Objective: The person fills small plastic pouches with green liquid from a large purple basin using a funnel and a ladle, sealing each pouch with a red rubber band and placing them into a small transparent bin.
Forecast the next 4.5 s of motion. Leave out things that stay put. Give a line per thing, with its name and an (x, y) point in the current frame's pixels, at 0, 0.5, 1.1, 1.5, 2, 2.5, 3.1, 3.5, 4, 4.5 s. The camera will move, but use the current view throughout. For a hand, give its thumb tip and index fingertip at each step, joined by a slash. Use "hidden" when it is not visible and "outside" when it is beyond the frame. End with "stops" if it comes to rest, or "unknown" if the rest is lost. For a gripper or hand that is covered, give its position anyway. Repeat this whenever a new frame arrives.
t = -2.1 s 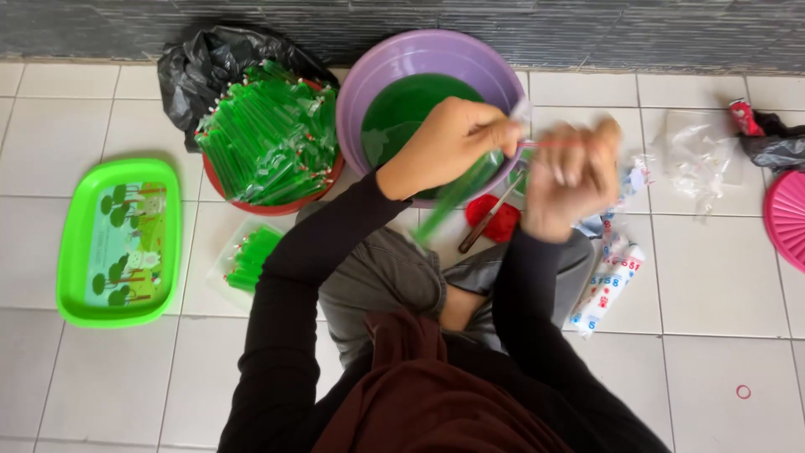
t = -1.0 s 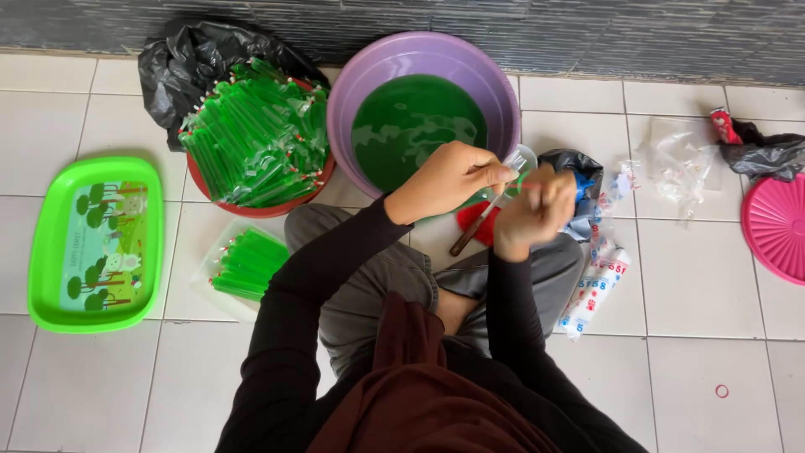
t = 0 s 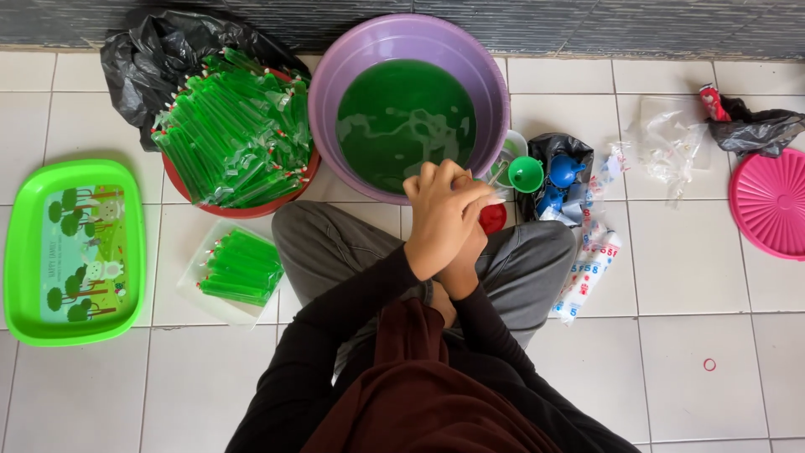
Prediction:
slim clear plastic pouch: (493, 189) (436, 206) (432, 220) (432, 188) (439, 200) (441, 199) (441, 172) (440, 190) (436, 196) (335, 221)
red rubber band: hidden (452, 182) (454, 186) (456, 189) (451, 187) (451, 185) (460, 166) (456, 181) (435, 197) (312, 199)
left hand: (493, 192)/(486, 193) (441, 156)/(450, 164) (444, 169)/(450, 173) (459, 183)/(451, 184) (447, 184)/(458, 177) (449, 189)/(454, 180) (447, 179)/(459, 183) (440, 181)/(453, 175) (426, 191)/(414, 163) (297, 221)/(289, 210)
right hand: (447, 203)/(455, 192) (484, 202)/(467, 218) (465, 198)/(458, 177) (442, 191)/(439, 199) (455, 185)/(457, 184) (448, 184)/(452, 180) (466, 165)/(482, 138) (459, 172)/(464, 144) (445, 185)/(459, 167) (338, 250)/(335, 228)

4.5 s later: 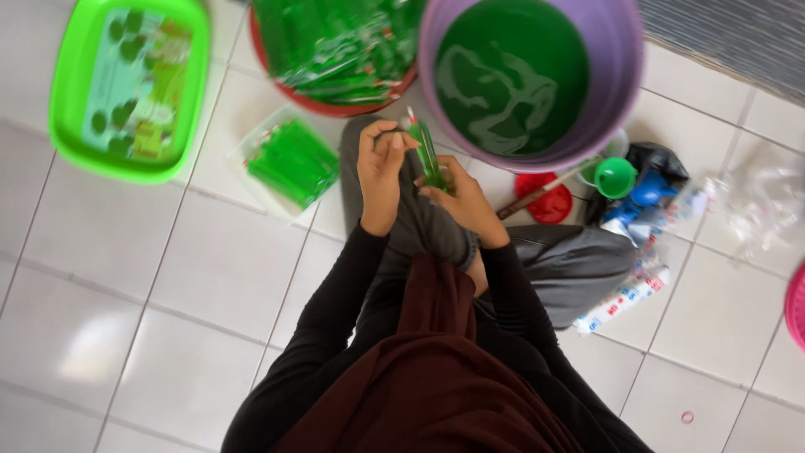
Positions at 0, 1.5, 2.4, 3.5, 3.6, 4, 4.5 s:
slim clear plastic pouch: hidden hidden (617, 237) (511, 194) (509, 195) (514, 188) (533, 167)
left hand: (398, 141)/(392, 125) (449, 153)/(463, 142) (587, 197)/(605, 198) (531, 137)/(504, 127) (513, 154)/(495, 164) (522, 171)/(513, 195) (547, 176)/(534, 171)
right hand: (420, 187)/(423, 163) (482, 215)/(486, 195) (642, 229)/(643, 229) (516, 198)/(510, 182) (518, 196)/(511, 182) (513, 205)/(512, 189) (564, 193)/(577, 185)

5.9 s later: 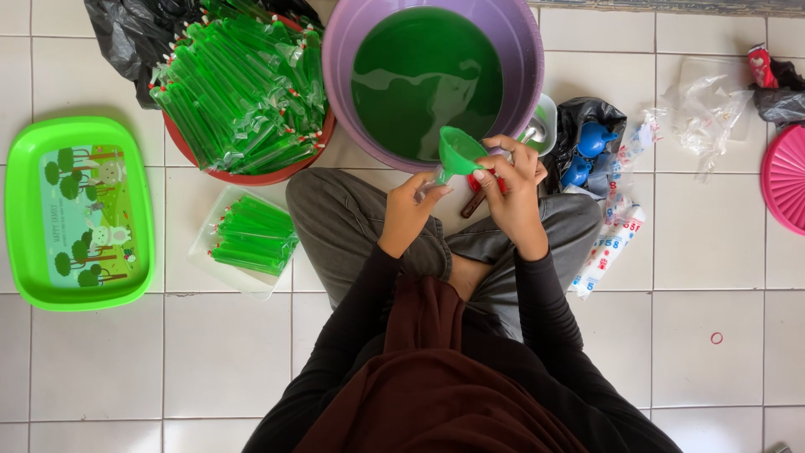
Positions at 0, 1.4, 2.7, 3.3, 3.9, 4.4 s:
green plastic funnel: (459, 152) (455, 160) (410, 175) (432, 125) (448, 106) (444, 113)
metal ladle with wooden handle: (498, 180) (508, 163) (469, 118) (499, 96) (488, 140) (499, 144)
left hand: (447, 185)/(445, 177) (449, 178)/(428, 146) (411, 195)/(386, 163) (434, 148)/(412, 106) (447, 123)/(419, 90) (446, 133)/(415, 97)
right hand: (476, 168)/(478, 168) (488, 186)/(507, 177) (482, 125)/(478, 129) (533, 110)/(516, 112) (488, 208)/(498, 182) (489, 208)/(505, 186)

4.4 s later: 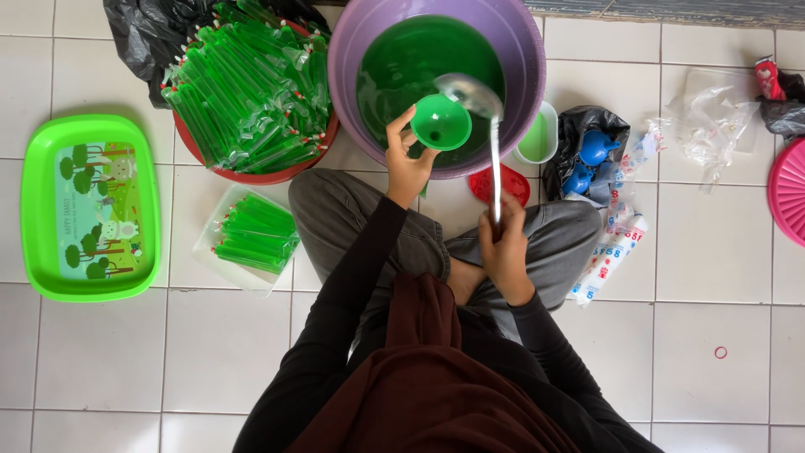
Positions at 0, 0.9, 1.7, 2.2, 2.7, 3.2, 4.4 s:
green plastic funnel: (440, 122) (425, 146) (443, 122) (437, 117) (437, 118) (439, 117) (425, 116)
metal ladle with wooden handle: (494, 154) (474, 141) (500, 136) (496, 139) (497, 139) (503, 146) (486, 141)
left hand: (442, 142)/(412, 106) (434, 173)/(398, 122) (448, 147)/(422, 103) (443, 139)/(416, 97) (443, 141)/(416, 98) (446, 141)/(421, 100) (434, 140)/(400, 103)
right hand: (484, 217)/(500, 195) (481, 157)/(477, 149) (531, 181)/(509, 157) (529, 194)/(509, 168) (522, 203)/(514, 167) (522, 206)/(520, 169) (484, 164)/(489, 154)

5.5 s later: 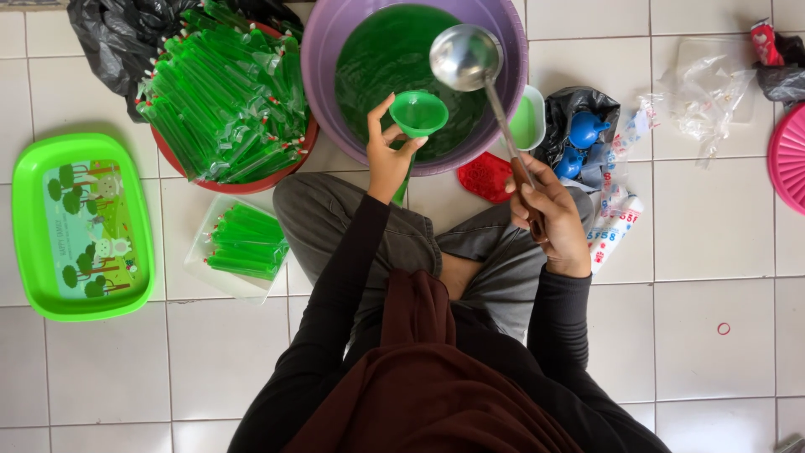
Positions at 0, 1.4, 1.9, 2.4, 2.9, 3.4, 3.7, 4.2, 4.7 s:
slim clear plastic pouch: (404, 181) (488, 148) (494, 145) (495, 143) (466, 172) (483, 190) (498, 180) (498, 171) (483, 184)
green plastic funnel: (418, 113) (570, 104) (548, 127) stops
metal ladle with wooden handle: (503, 126) (494, 158) stops
left hand: (427, 137)/(391, 92) (500, 144)/(489, 111) (502, 140)/(490, 116) (500, 130)/(510, 116) (482, 157)/(484, 166) (493, 175)/(497, 186) (508, 170)/(508, 182) (504, 167)/(499, 175) (487, 181)/(485, 189)
right hand: (524, 189)/(519, 155) (568, 130)/(573, 131) (526, 150)/(538, 138) (498, 131)/(495, 126) (474, 147)/(469, 147) (519, 148)/(512, 146) (502, 175)/(496, 170) (502, 173)/(506, 175) (509, 166)/(512, 168)

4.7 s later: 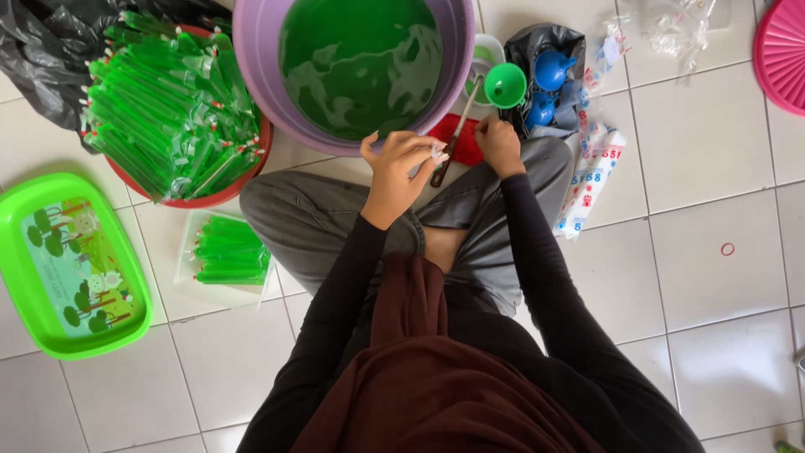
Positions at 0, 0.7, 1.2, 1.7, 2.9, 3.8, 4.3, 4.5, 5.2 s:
slim clear plastic pouch: (435, 160) (432, 162) (409, 153) (394, 155) (444, 159) (519, 211) (454, 138) (440, 131) (391, 142)
red rubber band: hidden (440, 152) (429, 152) (423, 149) (517, 136) hidden hidden hidden (398, 151)
left hand: (439, 156)/(439, 164) (439, 164)/(436, 166) (414, 149)/(417, 153) (406, 142)/(411, 147) (491, 125)/(490, 144) (491, 150)/(484, 173) (451, 119)/(439, 120) (431, 134)/(428, 121) (372, 120)/(389, 125)
right hand: (479, 130)/(482, 132) (446, 155)/(441, 144) (440, 155)/(439, 159) (460, 156)/(449, 153) (631, 161)/(587, 183) (478, 145)/(465, 143) (419, 150)/(423, 118) (407, 149)/(409, 150) (423, 160)/(408, 164)

